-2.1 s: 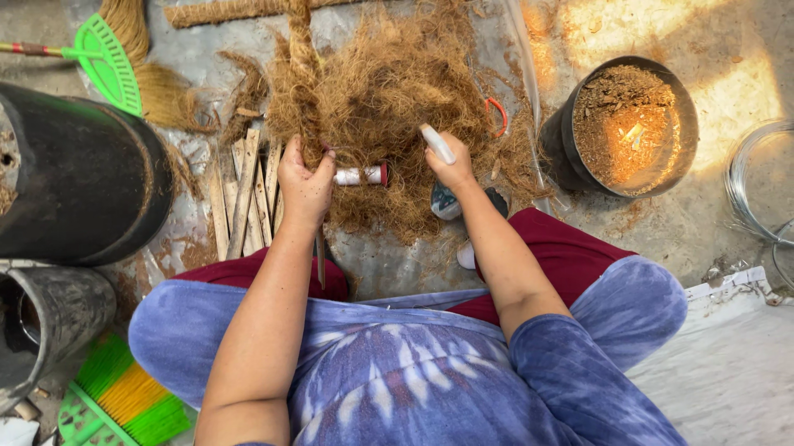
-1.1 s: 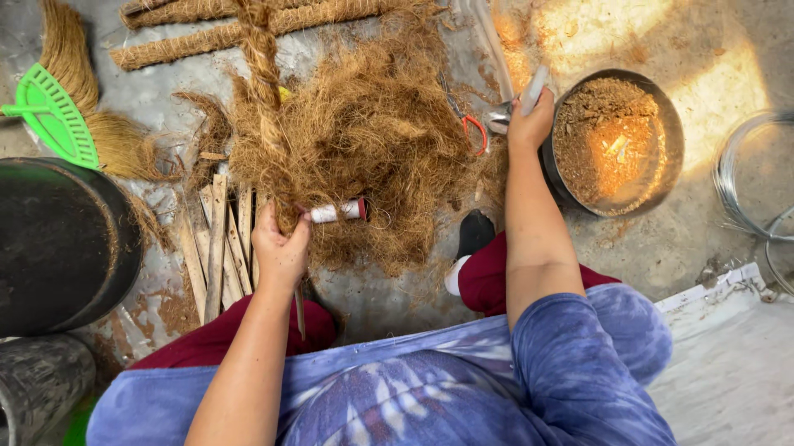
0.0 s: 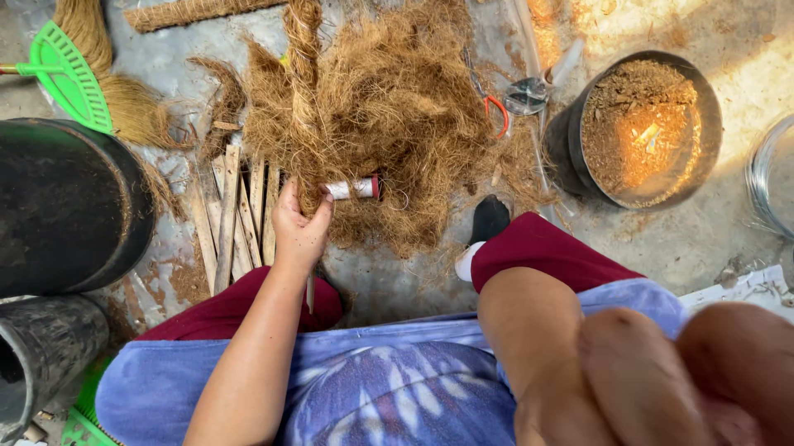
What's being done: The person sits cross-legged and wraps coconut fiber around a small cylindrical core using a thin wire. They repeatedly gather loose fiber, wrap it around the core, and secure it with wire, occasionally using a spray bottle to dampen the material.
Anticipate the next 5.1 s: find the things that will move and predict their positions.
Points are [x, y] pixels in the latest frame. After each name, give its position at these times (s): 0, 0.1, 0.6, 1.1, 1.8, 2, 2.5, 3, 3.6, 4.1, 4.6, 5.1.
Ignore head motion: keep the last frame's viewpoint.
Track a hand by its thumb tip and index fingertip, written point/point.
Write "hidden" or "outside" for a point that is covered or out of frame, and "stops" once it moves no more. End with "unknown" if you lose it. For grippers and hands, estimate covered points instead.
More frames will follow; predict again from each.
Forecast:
wooden stick wrapped in coconut fiber: [305, 124] [305, 125] [298, 120] [303, 122] [314, 111] [318, 108] [321, 107] [331, 105] [327, 106] [330, 105] [355, 105] [285, 118]
handful of loose coconut fiber: hidden hidden hidden hidden [411, 89] [424, 75] [454, 62] [675, 21] [438, 98] [380, 133] [387, 142] [439, 154]
left hand: [330, 196]/[319, 172] [329, 196]/[320, 174] [323, 190]/[316, 169] [329, 186]/[319, 161] [335, 183]/[323, 168] [339, 179]/[320, 162] [337, 175]/[324, 153] [348, 171]/[331, 149] [360, 165]/[342, 142] [368, 169]/[358, 141] [379, 180]/[370, 147] [280, 141]/[318, 131]
right hand: outside outside outside [624, 140]/[597, 84] [412, 106]/[416, 101] [423, 74]/[427, 62] [477, 38]/[483, 21] outside [490, 65]/[509, 32] [385, 166]/[389, 129] [397, 166]/[400, 130] [458, 155]/[445, 132]

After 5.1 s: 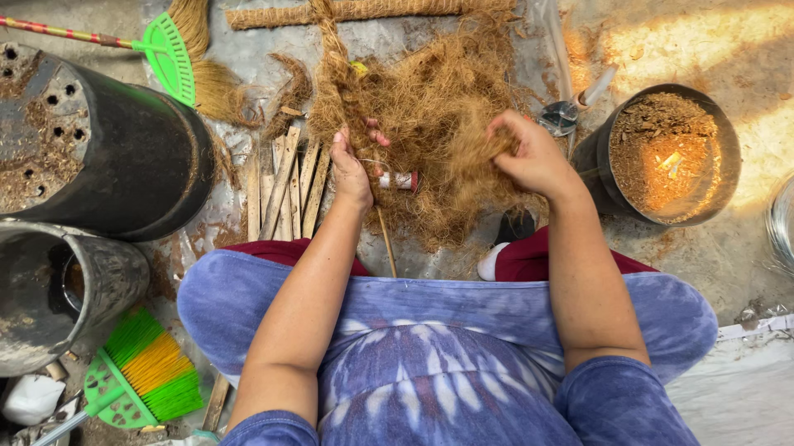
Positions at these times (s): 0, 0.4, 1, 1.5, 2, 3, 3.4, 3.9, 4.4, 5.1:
wooden stick wrapped in coconut fiber: [346, 109] [357, 109] [375, 101] [369, 99] [353, 96] [373, 101] [425, 105] [405, 101] [387, 102] [370, 98]
handful of loose coconut fiber: [478, 155] [433, 223] [411, 183] [407, 181] [400, 187] [398, 182] [418, 180] [415, 176] [410, 167] [393, 165]
left hand: [339, 128]/[372, 125] [360, 130]/[367, 122] [381, 138]/[368, 122] [381, 141]/[369, 124] [364, 131]/[344, 116] [378, 133]/[364, 116] [365, 134]/[382, 145] [406, 152]/[398, 124] [429, 163]/[410, 142] [398, 140]/[368, 119]
right hand: [495, 158]/[486, 135] [443, 214]/[417, 200] [404, 184]/[399, 161] [410, 185]/[401, 158] [408, 184]/[398, 173] [405, 193]/[400, 147] [421, 172]/[417, 138] [414, 174]/[409, 131] [408, 171]/[410, 143] [405, 161]/[400, 143]

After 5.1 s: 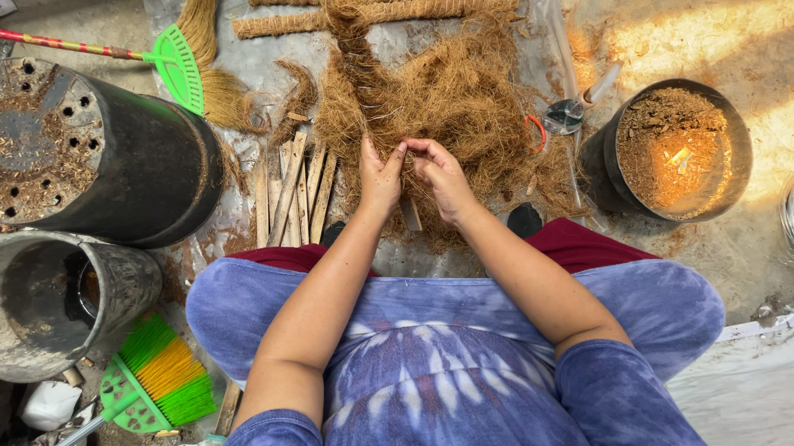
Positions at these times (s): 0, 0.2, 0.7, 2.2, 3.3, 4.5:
wooden stick wrapped in coconut fiber: [375, 102] [381, 102] [396, 97] [387, 98] [364, 103] [397, 105]
thin white binding thread: [399, 129] [402, 129] [417, 125] [415, 136] [400, 152] [422, 142]
left hand: [403, 143]/[373, 122] [405, 149]/[378, 126] [396, 152]/[394, 126] [412, 151]/[398, 127] [398, 141]/[399, 138] [406, 144]/[402, 134]
right hand: [411, 163]/[406, 145] [406, 174]/[411, 151] [417, 167]/[428, 152] [411, 173]/[418, 153] [405, 174]/[409, 170] [438, 163]/[446, 168]

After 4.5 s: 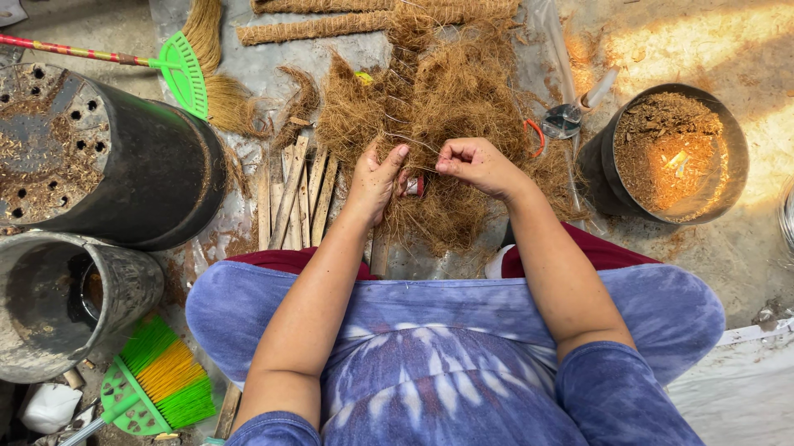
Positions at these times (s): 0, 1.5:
wooden stick wrapped in coconut fiber: [397, 109] [415, 111]
thin white binding thread: [422, 146] [425, 166]

